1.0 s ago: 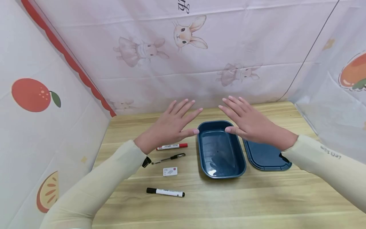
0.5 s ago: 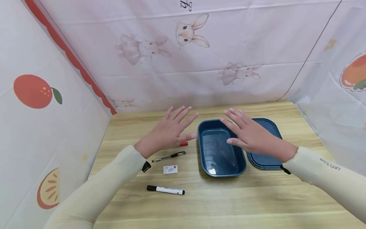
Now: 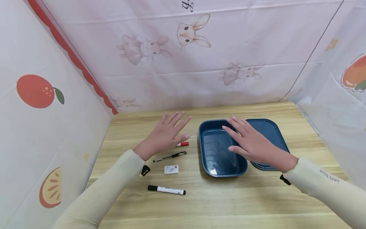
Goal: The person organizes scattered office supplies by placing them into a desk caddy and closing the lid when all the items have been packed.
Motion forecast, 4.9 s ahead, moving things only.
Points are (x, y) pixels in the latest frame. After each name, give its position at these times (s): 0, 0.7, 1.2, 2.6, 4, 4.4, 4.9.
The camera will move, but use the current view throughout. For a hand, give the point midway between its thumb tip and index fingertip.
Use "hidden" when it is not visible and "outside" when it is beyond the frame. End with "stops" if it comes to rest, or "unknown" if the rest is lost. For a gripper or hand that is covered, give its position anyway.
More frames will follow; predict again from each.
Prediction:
small white stapler: hidden (171, 130) (171, 130) (171, 130) (176, 127) (184, 124) (198, 123)
left hand: (188, 126) (176, 127) (167, 126) (166, 129) (170, 127) (178, 124) (193, 123)
right hand: (223, 138) (228, 154) (228, 163) (228, 167) stops

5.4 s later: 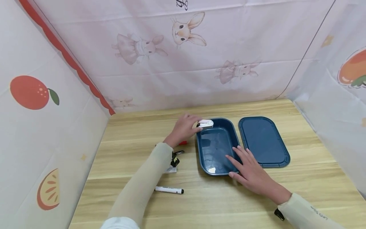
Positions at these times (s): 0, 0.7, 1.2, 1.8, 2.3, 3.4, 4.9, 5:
small white stapler: (206, 123) (210, 128) (209, 129) stops
white marker with red cap: (182, 143) (182, 143) (182, 143) (182, 143) (182, 143) (182, 143) (167, 147) (167, 146)
left hand: (200, 124) (205, 127) (204, 129) (203, 132) (205, 131) (186, 124) (155, 141) (154, 143)

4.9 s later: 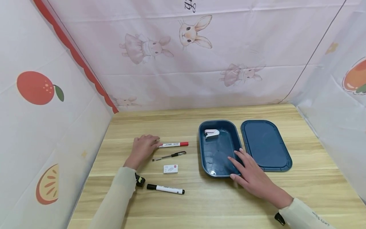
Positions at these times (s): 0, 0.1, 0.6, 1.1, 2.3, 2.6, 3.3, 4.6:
white marker with red cap: (173, 145) (173, 144) (172, 142) (173, 142) (182, 133) (191, 132) (209, 134) (217, 136)
left hand: (158, 141) (157, 142) (157, 144) (160, 145) (168, 136) (176, 134) (195, 135) (203, 139)

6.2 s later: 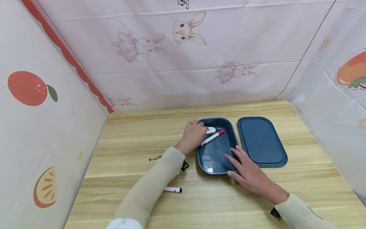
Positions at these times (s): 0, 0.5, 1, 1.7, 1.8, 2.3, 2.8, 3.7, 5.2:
black gel pen: (156, 158) (156, 158) (156, 158) (156, 158) (156, 158) (156, 158) (167, 154) (167, 154) (170, 140)
left hand: (204, 133) (204, 129) (197, 130) (177, 139) (176, 141) (164, 148) (155, 155) (152, 158) (156, 147)

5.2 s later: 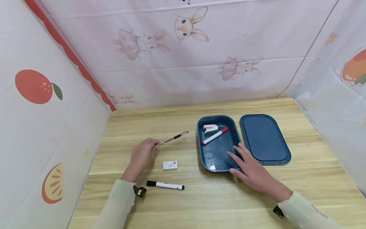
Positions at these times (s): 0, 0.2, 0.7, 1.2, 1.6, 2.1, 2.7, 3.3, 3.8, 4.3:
black gel pen: (172, 139) (174, 137) (182, 134) (193, 132) (202, 130) (211, 130) (217, 132) (217, 137) (218, 142) (222, 146)
left hand: (158, 145) (160, 144) (166, 140) (178, 137) (186, 134) (195, 134) (203, 135) (203, 138) (206, 141) (208, 138)

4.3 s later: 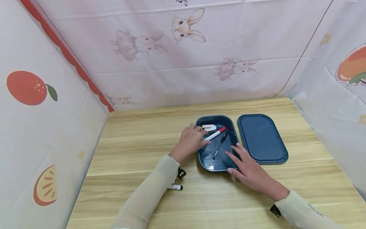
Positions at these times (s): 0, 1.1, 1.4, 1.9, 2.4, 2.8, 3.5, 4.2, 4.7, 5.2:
small white box of staples: (169, 165) (169, 165) (169, 165) (169, 165) (169, 165) (169, 165) (168, 165) (168, 165) (168, 165) (169, 156)
left hand: (206, 138) (197, 138) (191, 139) (180, 147) (171, 153) (165, 159) (164, 166) (164, 166) (163, 165) (165, 157)

